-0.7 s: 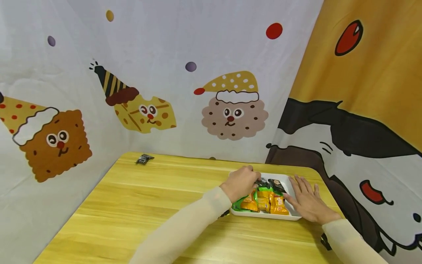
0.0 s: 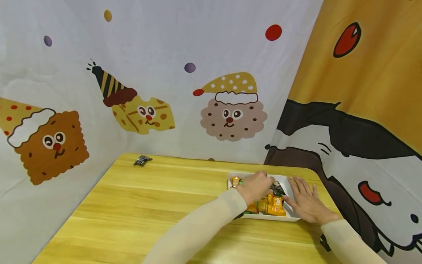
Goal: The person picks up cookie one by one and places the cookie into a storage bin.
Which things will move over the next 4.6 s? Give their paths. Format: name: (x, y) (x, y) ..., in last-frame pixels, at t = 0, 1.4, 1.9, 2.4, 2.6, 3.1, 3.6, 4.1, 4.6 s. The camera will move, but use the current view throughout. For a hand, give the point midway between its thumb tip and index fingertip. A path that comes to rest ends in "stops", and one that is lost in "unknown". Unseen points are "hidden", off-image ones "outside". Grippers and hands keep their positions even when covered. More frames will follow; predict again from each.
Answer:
black wrapped cookie: (142, 161) (142, 161) (142, 161) (142, 161) (142, 161) (144, 160) (146, 165) (147, 168) (148, 170)
left hand: (274, 189) (192, 175) (164, 172) (153, 167) (152, 166) (148, 169) (146, 169) (147, 171) (148, 172)

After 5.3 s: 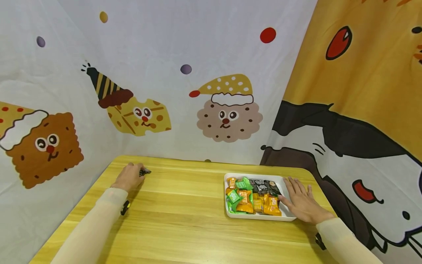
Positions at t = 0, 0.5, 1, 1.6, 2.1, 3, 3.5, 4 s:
black wrapped cookie: (144, 172) (149, 170) (162, 167) (181, 167) (201, 168) (234, 181) (253, 190) (264, 196)
left hand: (145, 174) (149, 172) (164, 169) (183, 169) (203, 172) (237, 185) (257, 197) (267, 204)

